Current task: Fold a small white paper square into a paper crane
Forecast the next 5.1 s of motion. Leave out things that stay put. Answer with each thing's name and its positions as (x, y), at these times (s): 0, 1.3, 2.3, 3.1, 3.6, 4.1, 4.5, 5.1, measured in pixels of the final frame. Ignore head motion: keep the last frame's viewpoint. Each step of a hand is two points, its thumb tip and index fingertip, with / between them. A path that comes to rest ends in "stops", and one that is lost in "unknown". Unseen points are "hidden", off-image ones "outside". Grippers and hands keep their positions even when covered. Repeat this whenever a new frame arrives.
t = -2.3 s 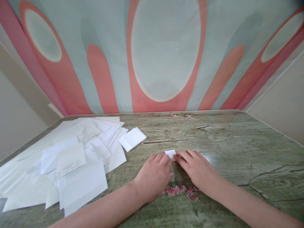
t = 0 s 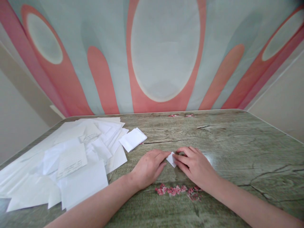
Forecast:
left hand: (165, 164)/(172, 155) (165, 161)/(170, 158) (166, 164)/(169, 162) (171, 160)/(175, 158) (170, 157)/(172, 154) (170, 157)/(171, 154) (170, 157)/(170, 154) (167, 157)/(170, 154)
right hand: (177, 161)/(173, 158) (177, 165)/(171, 163) (177, 164)/(171, 163) (189, 167)/(170, 164) (196, 170)/(172, 162) (198, 170)/(172, 162) (196, 173)/(172, 161) (196, 175)/(171, 162)

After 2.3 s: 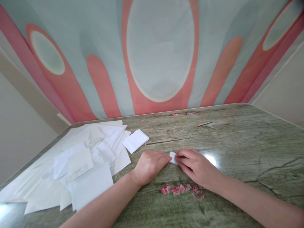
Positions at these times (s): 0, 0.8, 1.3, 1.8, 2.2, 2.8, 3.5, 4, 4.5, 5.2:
left hand: (168, 163)/(172, 161) (174, 159)/(177, 157) (173, 156)/(174, 153) (173, 156)/(173, 154) (172, 157)/(173, 153) (170, 156)/(173, 153) (169, 156)/(172, 153) (170, 156)/(172, 153) (169, 155)/(173, 155) (170, 155)/(173, 155)
right hand: (180, 163)/(174, 162) (192, 165)/(173, 163) (199, 168)/(175, 162) (202, 168)/(175, 161) (200, 171)/(174, 161) (199, 173)/(173, 161) (201, 175)/(173, 162) (202, 175)/(173, 162) (199, 173)/(173, 162) (188, 171)/(172, 163)

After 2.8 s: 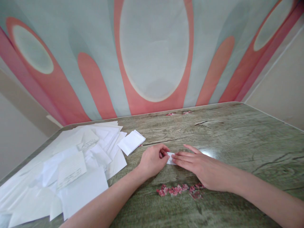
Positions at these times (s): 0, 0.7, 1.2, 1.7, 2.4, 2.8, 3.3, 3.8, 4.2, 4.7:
right hand: (196, 173)/(170, 162) (198, 174)/(170, 163) (199, 175)/(170, 163) (196, 173)/(170, 163) (185, 171)/(169, 164) (196, 174)/(172, 168) (196, 163)/(174, 159) (184, 166)/(171, 162) (182, 167)/(170, 163) (185, 169)/(172, 167)

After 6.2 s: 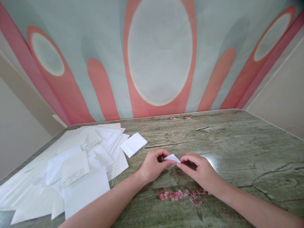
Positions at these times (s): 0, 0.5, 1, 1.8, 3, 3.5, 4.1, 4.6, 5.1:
left hand: (175, 163)/(172, 161) (175, 160)/(172, 161) (172, 165)/(174, 165) (176, 171)/(174, 173) (173, 166)/(176, 167) (173, 166)/(175, 167) (173, 168)/(175, 168) (171, 174)/(172, 173) (171, 174)/(171, 174)
right hand: (180, 165)/(181, 167) (183, 162)/(180, 163) (183, 165)/(180, 166) (181, 169)/(181, 174) (181, 165)/(180, 167) (189, 171)/(177, 169) (187, 173)/(176, 169) stops

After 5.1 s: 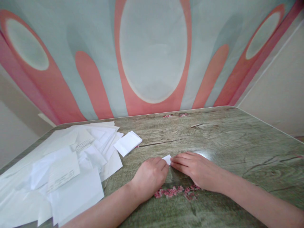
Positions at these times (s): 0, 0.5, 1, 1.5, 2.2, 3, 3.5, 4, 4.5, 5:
left hand: (166, 171)/(166, 171) (166, 172)/(166, 172) (165, 172)/(166, 172) (165, 172)/(166, 172) (166, 174)/(169, 169) (167, 174)/(170, 169) (166, 174)/(169, 168) (166, 172)/(170, 165) (164, 172)/(167, 167) (164, 171)/(168, 164)

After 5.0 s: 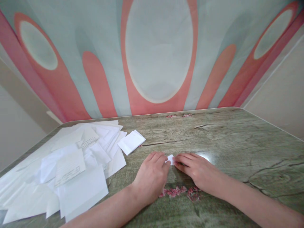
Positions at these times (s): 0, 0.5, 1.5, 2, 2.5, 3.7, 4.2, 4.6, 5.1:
left hand: (167, 170)/(171, 164) (168, 166)/(170, 165) (169, 167)/(177, 161) (168, 164)/(174, 162) (170, 164)/(174, 160) (173, 164)/(175, 160) (172, 163)/(174, 160) (172, 163)/(174, 160) (168, 162)/(175, 159)
right hand: (181, 170)/(173, 166) (186, 162)/(175, 161) (183, 165)/(176, 162) (179, 165)/(175, 166) (176, 161)/(177, 163) stops

